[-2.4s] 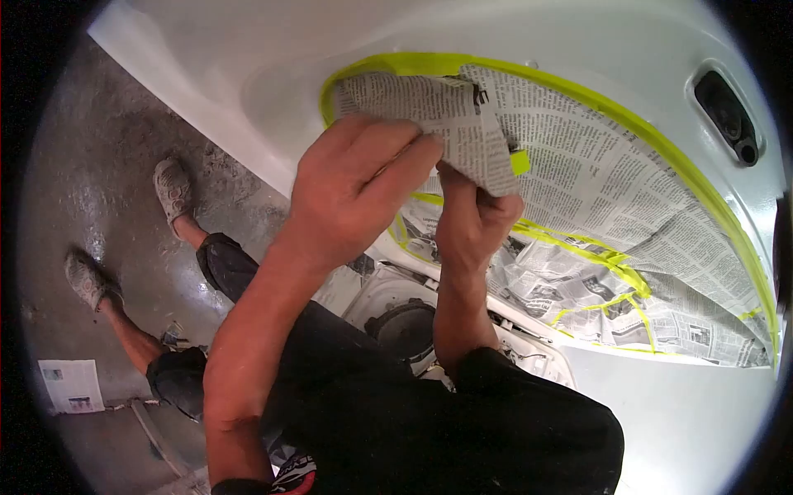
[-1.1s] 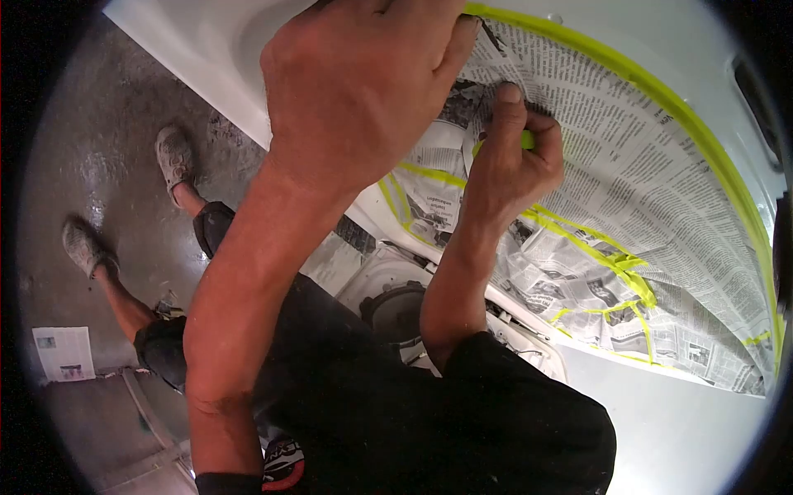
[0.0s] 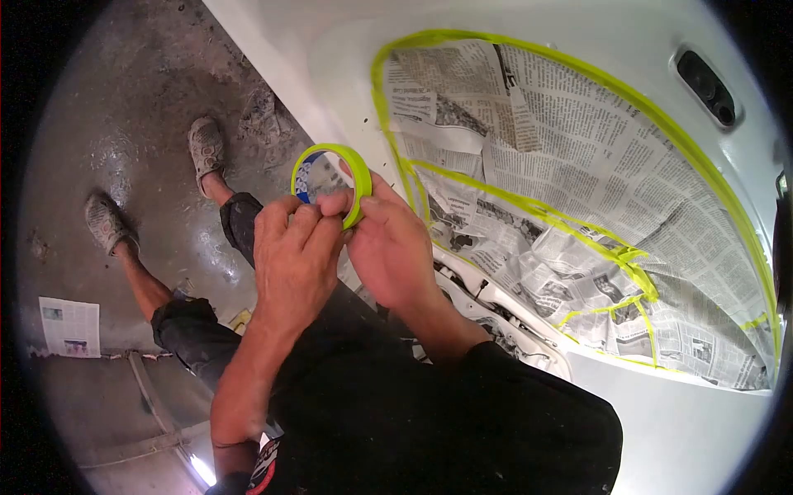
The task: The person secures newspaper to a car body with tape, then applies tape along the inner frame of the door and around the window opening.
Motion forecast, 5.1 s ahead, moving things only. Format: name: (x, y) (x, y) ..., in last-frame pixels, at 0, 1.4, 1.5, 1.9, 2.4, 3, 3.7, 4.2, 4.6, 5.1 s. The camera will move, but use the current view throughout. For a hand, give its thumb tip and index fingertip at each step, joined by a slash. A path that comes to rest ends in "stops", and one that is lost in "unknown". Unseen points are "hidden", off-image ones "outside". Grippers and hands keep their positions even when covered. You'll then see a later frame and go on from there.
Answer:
roll of yellow-green masking tape: (331, 186) (296, 214) (302, 235) (224, 228) (207, 248) (224, 230) (217, 202) (264, 203) (243, 184) (312, 185)
left hand: (339, 238)/(337, 214) (308, 259)/(307, 241) (304, 280)/(307, 259) (254, 265)/(252, 246) (229, 277)/(226, 258) (242, 261)/(240, 238) (237, 239)/(234, 210) (289, 249)/(291, 221) (280, 231)/(279, 203) (339, 241)/(349, 215)
right hand: (366, 203)/(342, 162) (337, 222)/(328, 192) (340, 218)/(334, 196) (360, 233)/(355, 201) (327, 120)/(373, 85) (334, 104)/(375, 69) (366, 133)/(385, 104) (316, 221)/(322, 200) (361, 220)/(387, 176) (364, 219)/(380, 201)

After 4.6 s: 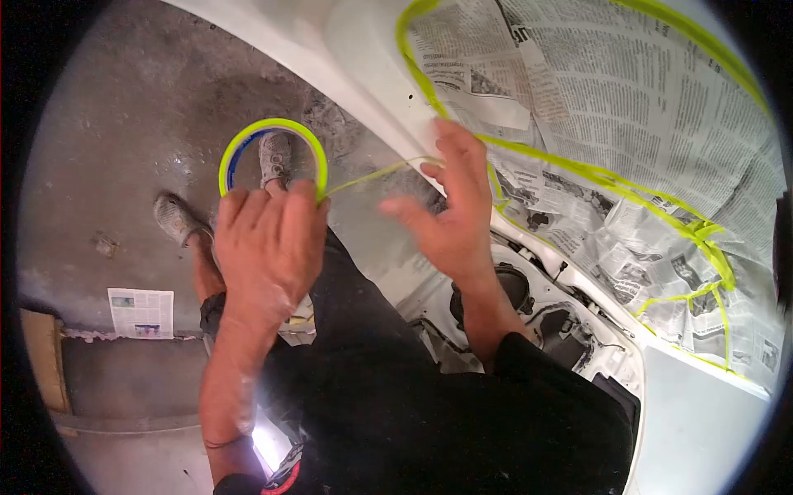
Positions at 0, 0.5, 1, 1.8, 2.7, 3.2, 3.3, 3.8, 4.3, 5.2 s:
roll of yellow-green masking tape: (273, 167) (326, 157) (339, 114) (359, 58) (375, 43) (365, 22) (365, 16) (362, 27) (359, 30) hidden
strip of yellow-green tape: hidden (430, 201) (444, 186) (410, 235) (533, 61) (534, 50) (535, 47) (506, 15) (504, 13) (501, 8)
left hand: (314, 207)/(307, 180) (362, 211)/(366, 183) (419, 49)/outside (456, 61)/(492, 12) (478, 51)/(486, 30) (449, 37)/(484, 9) (451, 26)/outside (438, 36)/outside (429, 36)/outside (449, 40)/(471, 14)
right hand: (392, 190)/(415, 143) (391, 187)/(405, 167) (459, 177)/(460, 168) (496, 167)/(512, 147) (506, 4)/outside outside outside (535, 32)/(559, 23) (555, 20)/(578, 18) (583, 44)/(591, 50)

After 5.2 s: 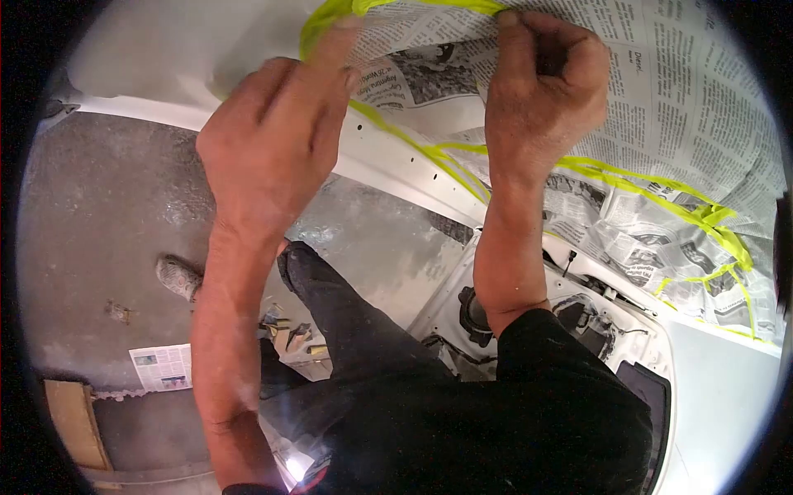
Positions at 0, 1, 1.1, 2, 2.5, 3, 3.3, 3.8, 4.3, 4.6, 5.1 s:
roll of yellow-green masking tape: hidden (309, 164) (318, 189) (333, 300) (394, 261) (430, 265) (402, 207) (411, 198) hidden hidden hidden
strip of yellow-green tape: (434, 2) hidden hidden (500, 158) (500, 158) (500, 158) (500, 158) hidden hidden hidden hidden
strip of yellow-green tape: hidden hidden hidden hidden hidden hidden hidden (451, 260) (490, 149) (487, 143) (475, 57)
left hand: (341, 83)/(353, 41) (293, 175)/(263, 111) (322, 218)/(282, 144) (338, 334)/(343, 296) (386, 296)/(412, 261) (431, 302)/(437, 276) (394, 262)/(414, 233) (400, 252)/(429, 223) (407, 134)/(444, 68) (400, 102)/(443, 43) (390, 112)/(442, 40)
right hand: (517, 25)/(529, 30) (418, 144)/(445, 102) (364, 197)/(378, 161) (358, 312)/(367, 298) (415, 268)/(423, 245) (459, 250)/(467, 231) (466, 292)/(472, 273) (425, 282)/(449, 257) (485, 163)/(492, 159) (504, 141)/(512, 133) (476, 83)/(500, 81)

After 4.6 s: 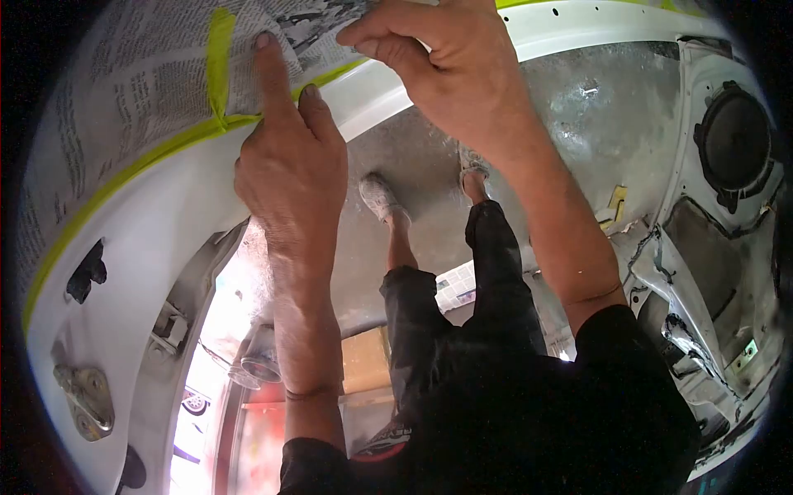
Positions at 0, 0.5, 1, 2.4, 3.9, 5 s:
roll of yellow-green masking tape: hidden hidden hidden (328, 109) (348, 188) (349, 205)
strip of yellow-green tape: (356, 48) (278, 26) (276, 13) (308, 1) stops
left hand: (310, 96)/(266, 50) (324, 97)/(264, 49) (331, 87)/(270, 39) (323, 128)/(300, 62) (374, 202)/(364, 184) (368, 230)/(355, 201)
right hand: (372, 14)/(356, 9) (307, 22)/outside (300, 17)/outside (352, 102)/(372, 70) (393, 128)/(400, 103) (376, 202)/(383, 191)

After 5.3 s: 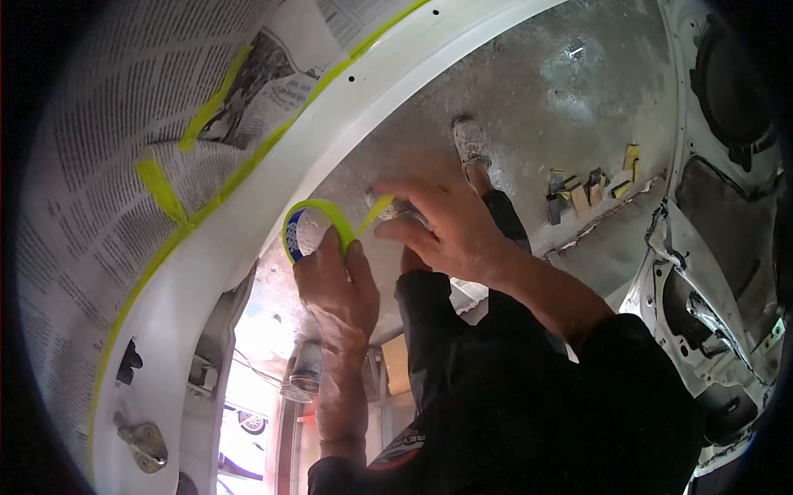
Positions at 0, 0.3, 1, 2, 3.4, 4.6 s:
roll of yellow-green masking tape: (318, 233) (344, 196) hidden (331, 103) (326, 105) (355, 143)
strip of yellow-green tape: hidden hidden (470, 112) hidden (317, 8) (325, 14)
left hand: (351, 246)/(332, 222) (388, 214)/(374, 180) (315, 110)/(304, 65) (307, 60)/(295, 31) (299, 66)/(297, 30) (369, 167)/(350, 133)
right hand: (384, 227)/(382, 190) (407, 226)/(396, 188) (443, 113)/(438, 107) outside outside (386, 143)/(381, 119)

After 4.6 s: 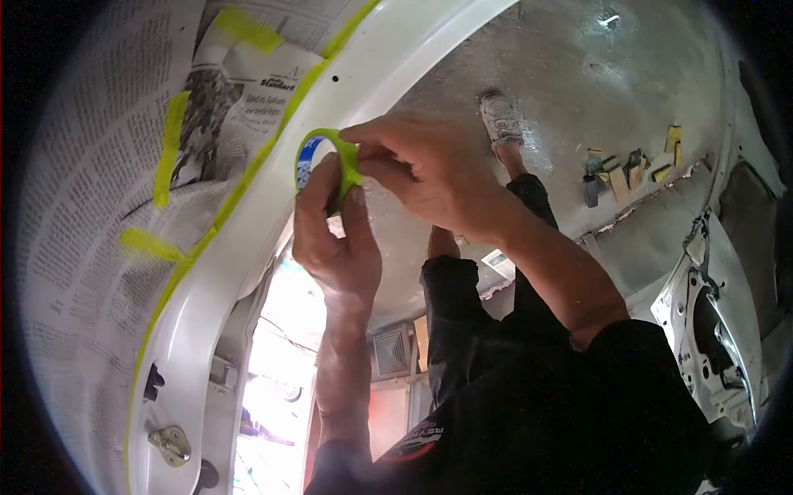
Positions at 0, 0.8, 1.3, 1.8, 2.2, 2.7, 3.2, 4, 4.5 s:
roll of yellow-green masking tape: (327, 170) (343, 185) (329, 195) (335, 207) (367, 206) (330, 198) hidden hidden hidden
strip of yellow-green tape: hidden hidden hidden hidden hidden (383, 191) (377, 89) (327, 62) (300, 50)
left hand: (351, 190)/(322, 158) (365, 215)/(337, 177) (356, 221)/(338, 184) (363, 222)/(335, 187) (388, 245)/(377, 220) (376, 215)/(357, 182) (309, 147)/(287, 89) (270, 105)/(265, 48) (276, 105)/(279, 42)
right hand: (362, 166)/(351, 140) (379, 181)/(363, 145) (380, 175)/(362, 148) (378, 194)/(367, 177) (423, 164)/(410, 143) (384, 215)/(370, 167) (360, 87)/(360, 81) (287, 26)/(312, 15) (326, 53)/(338, 51)

